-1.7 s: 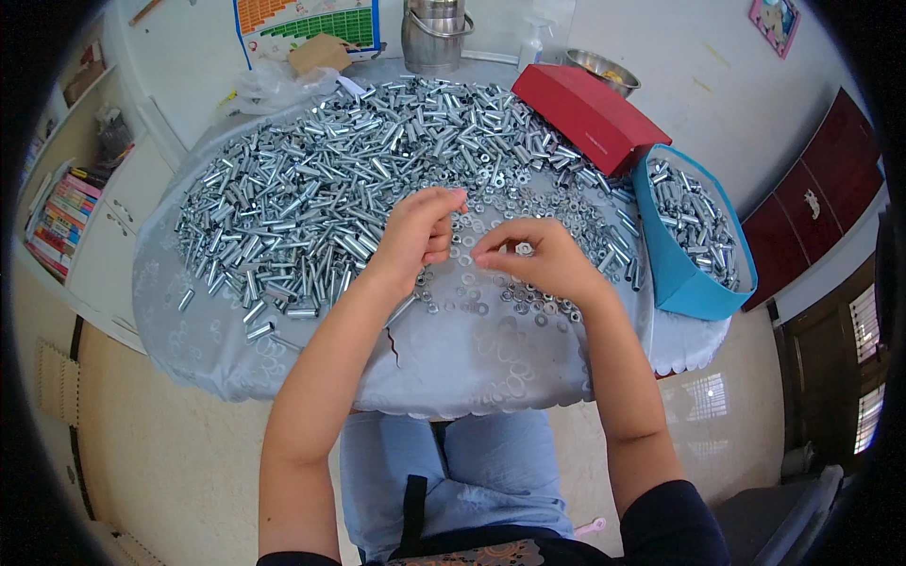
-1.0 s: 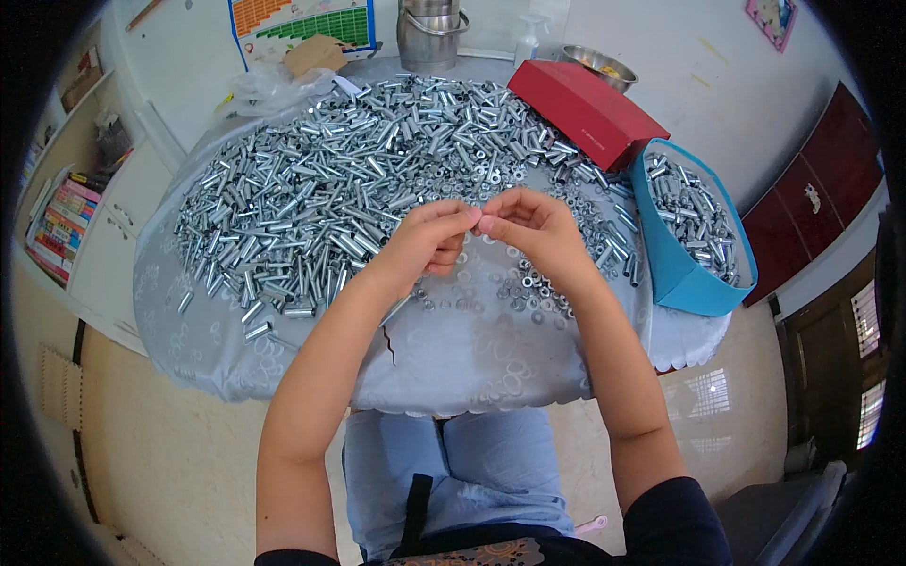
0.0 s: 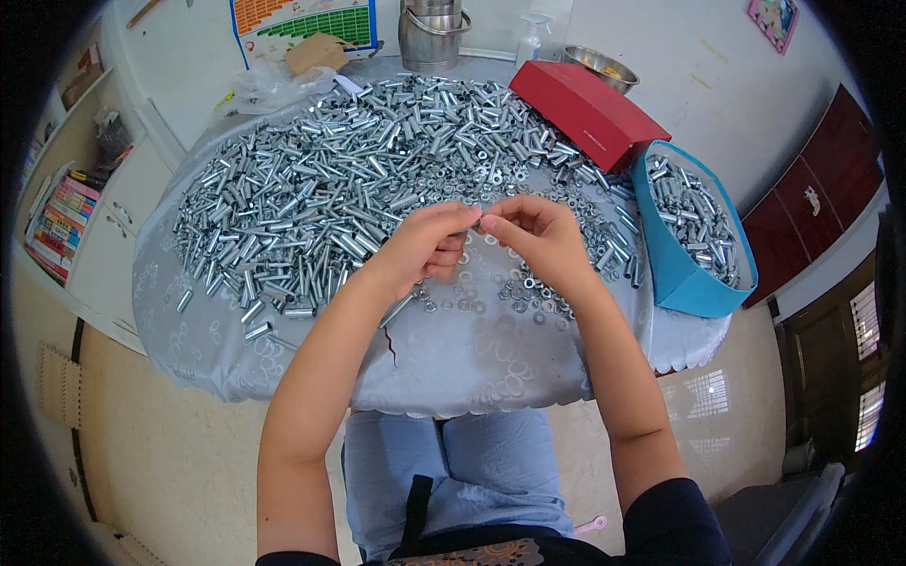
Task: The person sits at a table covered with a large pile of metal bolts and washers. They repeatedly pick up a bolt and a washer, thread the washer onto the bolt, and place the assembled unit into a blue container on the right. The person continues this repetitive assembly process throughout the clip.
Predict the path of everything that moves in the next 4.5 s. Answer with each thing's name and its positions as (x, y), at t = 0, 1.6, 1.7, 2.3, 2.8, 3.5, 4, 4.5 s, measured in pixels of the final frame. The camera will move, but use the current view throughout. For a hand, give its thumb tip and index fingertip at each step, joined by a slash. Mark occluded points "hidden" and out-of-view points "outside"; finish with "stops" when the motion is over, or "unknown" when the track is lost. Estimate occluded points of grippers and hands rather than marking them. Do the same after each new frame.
steel hex nut: hidden (485, 223) (484, 222) (477, 232) hidden hidden hidden (481, 241)
left hand: (475, 209)/(469, 231) (476, 215)/(472, 234) (474, 213)/(469, 232) (461, 197)/(466, 225) (473, 207)/(476, 230) stops
right hand: (487, 225)/(487, 220) (498, 230)/(501, 216) (493, 232)/(496, 218) (483, 236)/(485, 236) (479, 245)/(501, 272) (480, 257)/(499, 273) (479, 246)/(488, 262) (481, 242)/(491, 257)

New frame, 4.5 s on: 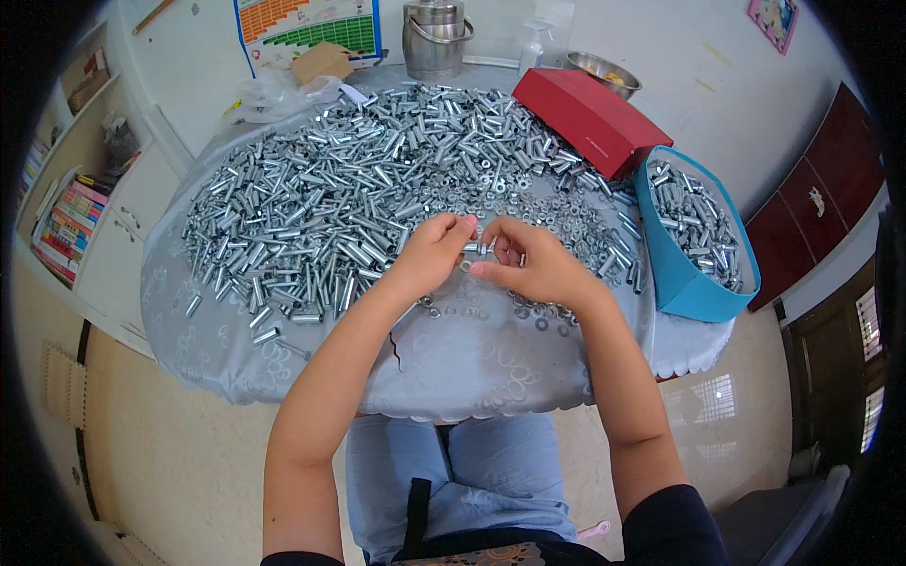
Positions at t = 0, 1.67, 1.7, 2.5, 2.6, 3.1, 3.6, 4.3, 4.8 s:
steel bolt with sleeve: (473, 248) (475, 245) (473, 245) (476, 245) (479, 245) (580, 154) hidden hidden hidden
left hand: (472, 218)/(475, 240) (474, 217)/(474, 232) (473, 218)/(473, 232) (471, 215)/(467, 235) (474, 216)/(468, 236) (464, 203)/(462, 218) (468, 228)/(460, 230) (411, 316)/(404, 292) (426, 318)/(423, 301)
right hand: (484, 250)/(494, 265) (478, 249)/(496, 267) (479, 248)/(497, 268) (485, 233)/(496, 263) (490, 229)/(503, 259) (609, 163)/(594, 188) (580, 174)/(576, 186) (546, 220)/(553, 219) (568, 215)/(576, 216)

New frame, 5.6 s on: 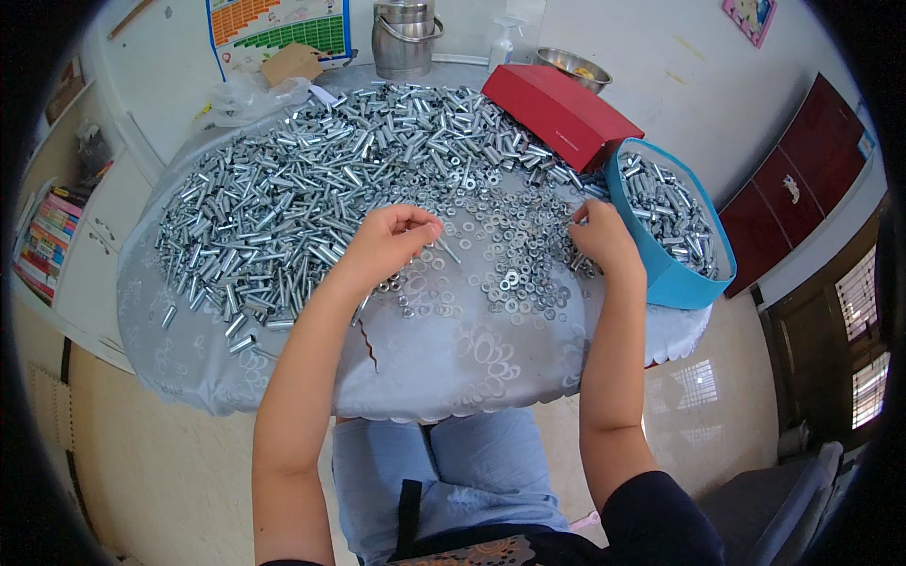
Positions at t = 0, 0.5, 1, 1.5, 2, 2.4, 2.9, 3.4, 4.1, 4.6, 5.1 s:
threaded steel bolt: (447, 249) (449, 232) (451, 221) (448, 215) (452, 206) (453, 204) (454, 211) (455, 223) (446, 215) (443, 224) (412, 203)
steel sleeve tube: hidden hidden (526, 199) (475, 215) (480, 205) (478, 202) (477, 209) (463, 227) (455, 212) (443, 224) (410, 203)
left hand: (437, 231)/(438, 229) (434, 211)/(435, 211) (434, 210)/(439, 204) (431, 208)/(430, 203) (433, 208)/(429, 207) (435, 213)/(432, 209) (435, 211)/(434, 208) (447, 222)/(448, 219) (438, 206)/(442, 225) (435, 194)/(414, 244) (399, 184)/(387, 231)
right hand: (582, 225)/(584, 218) (573, 253)/(573, 240) (510, 203)/(510, 189) (492, 202)/(489, 194) (500, 200)/(499, 195) (499, 199)/(502, 194) (495, 200)/(499, 197) (471, 217)/(473, 213) (476, 209)/(478, 196) (466, 215)/(468, 207) (454, 286)/(446, 273)

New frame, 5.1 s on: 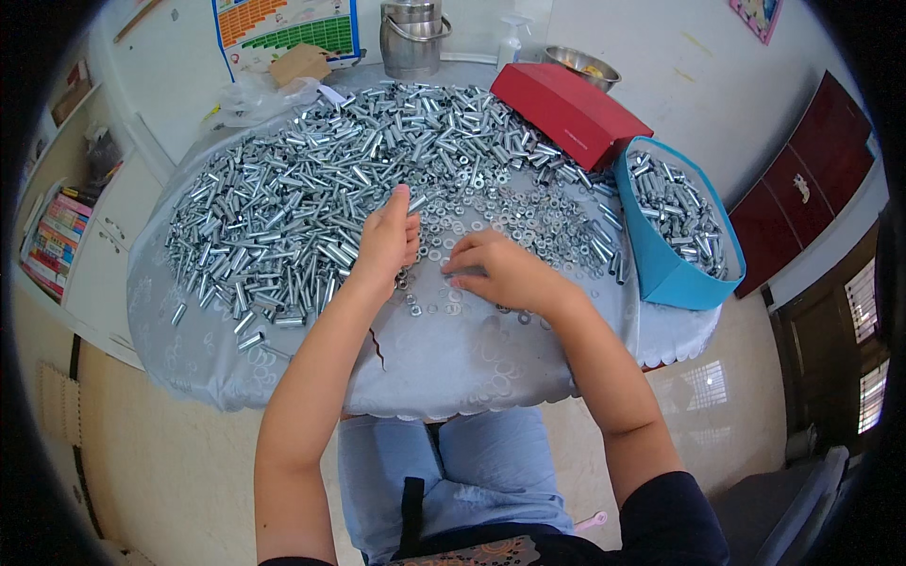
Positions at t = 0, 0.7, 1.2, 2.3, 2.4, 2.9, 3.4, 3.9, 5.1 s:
threaded steel bolt: (418, 202) (441, 219) (448, 223) (429, 209) (426, 207) (430, 210) (446, 222) (448, 224) (440, 216)
steel sleeve tube: (416, 202) (437, 219) (445, 224) (428, 209) (423, 207) (429, 210) (442, 222) (445, 224) (437, 216)
flat steel washer: (447, 275) (466, 216) (469, 216) hidden hidden hidden hidden hidden hidden
small steel washer: hidden hidden hidden hidden hidden (443, 294) (466, 222) (462, 223) hidden
left hand: (405, 184)/(393, 231) (426, 197)/(419, 239) (436, 200)/(419, 243) (421, 185)/(403, 233) (414, 184)/(401, 233) (423, 187)/(408, 232) (434, 198)/(424, 238) (439, 201)/(419, 240) (430, 192)/(410, 236)
right hand: (461, 284)/(453, 271) (474, 215)/(474, 209) (474, 214)/(472, 211) (451, 248)/(452, 245) (446, 279)/(443, 266) (451, 293)/(449, 283) (472, 226)/(472, 220) (467, 225)/(472, 222) (498, 296)/(494, 278)

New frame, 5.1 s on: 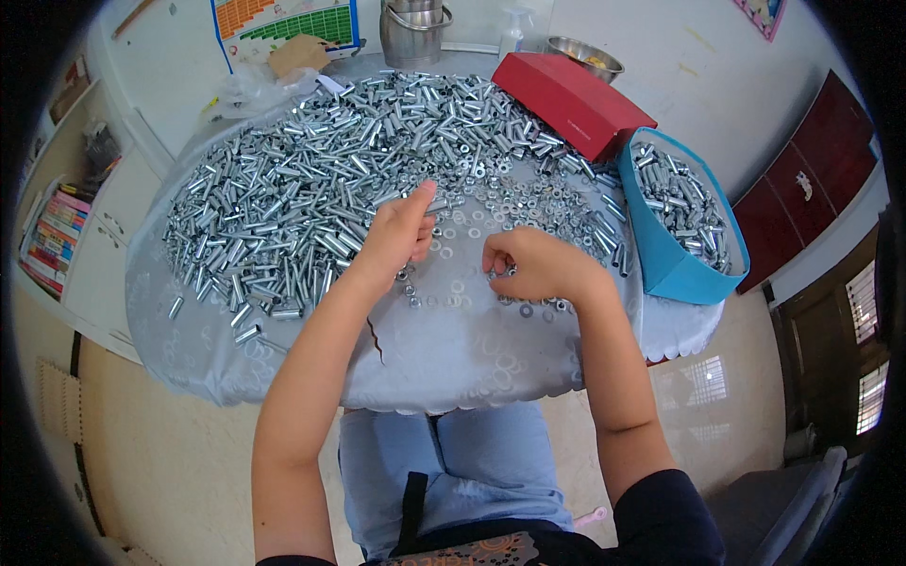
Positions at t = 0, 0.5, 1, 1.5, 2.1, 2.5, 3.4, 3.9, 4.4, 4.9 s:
threaded steel bolt: (440, 205) (449, 215) (453, 221) (454, 220) (452, 220) (455, 226) stops
steel sleeve tube: (437, 205) (445, 215) (449, 221) (451, 220) (451, 220) (454, 226) stops
steel hex nut: (491, 276) (483, 224) (473, 221) (472, 220) (471, 220) (469, 226) (476, 228) (484, 229) (483, 227) (475, 224)
left hand: (430, 181)/(410, 226) (441, 190)/(421, 231) (446, 195)/(423, 235) (442, 196)/(428, 243) stops
right hand: (499, 287)/(495, 269) (491, 237)/(491, 217) (480, 231)/(481, 212) (473, 221)/(474, 222) (467, 234)/(470, 223) (470, 223)/(480, 244) (471, 232)/(479, 242) (468, 243)/(475, 247) (470, 228)/(477, 252) (475, 253)/(482, 255)

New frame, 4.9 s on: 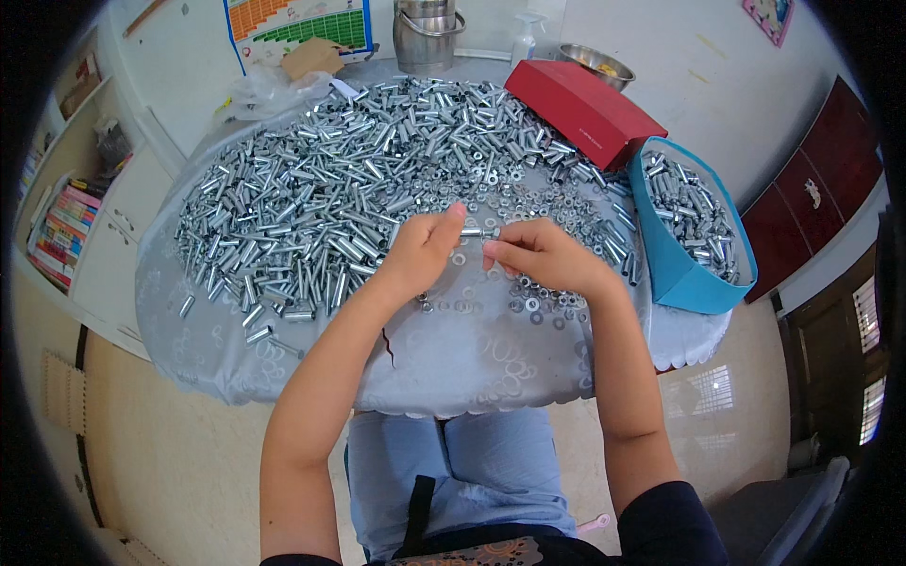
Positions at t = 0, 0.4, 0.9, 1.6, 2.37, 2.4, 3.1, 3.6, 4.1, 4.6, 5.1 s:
threaded steel bolt: (473, 232) (466, 224) (447, 207) (458, 213) (464, 226) (463, 227) (467, 230) (468, 231) stops
steel sleeve tube: (470, 232) (465, 224) (446, 207) (455, 213) (462, 226) (462, 227) (466, 230) (466, 231) (468, 234) stops
steel hex nut: hidden (443, 297) (443, 298) (481, 210) (484, 226) (484, 228) (482, 230) (481, 232) (484, 234) (488, 237) hidden
left hand: (459, 207)/(442, 251) (453, 202)/(443, 247) (430, 186)/(436, 232) (438, 190)/(435, 241) (448, 201)/(437, 247) (448, 202)/(438, 248) (453, 203)/(444, 250) (454, 205)/(445, 250) (457, 210)/(445, 253) stops
right hand: (488, 260)/(495, 262) (480, 245)/(486, 238) (460, 309)/(448, 292) (486, 225)/(485, 205) (476, 240)/(486, 238) (477, 240)/(487, 240) (485, 233)/(491, 257) (485, 234)/(489, 251) (485, 233)/(483, 247) (482, 230)/(484, 255) (484, 235)/(489, 262)

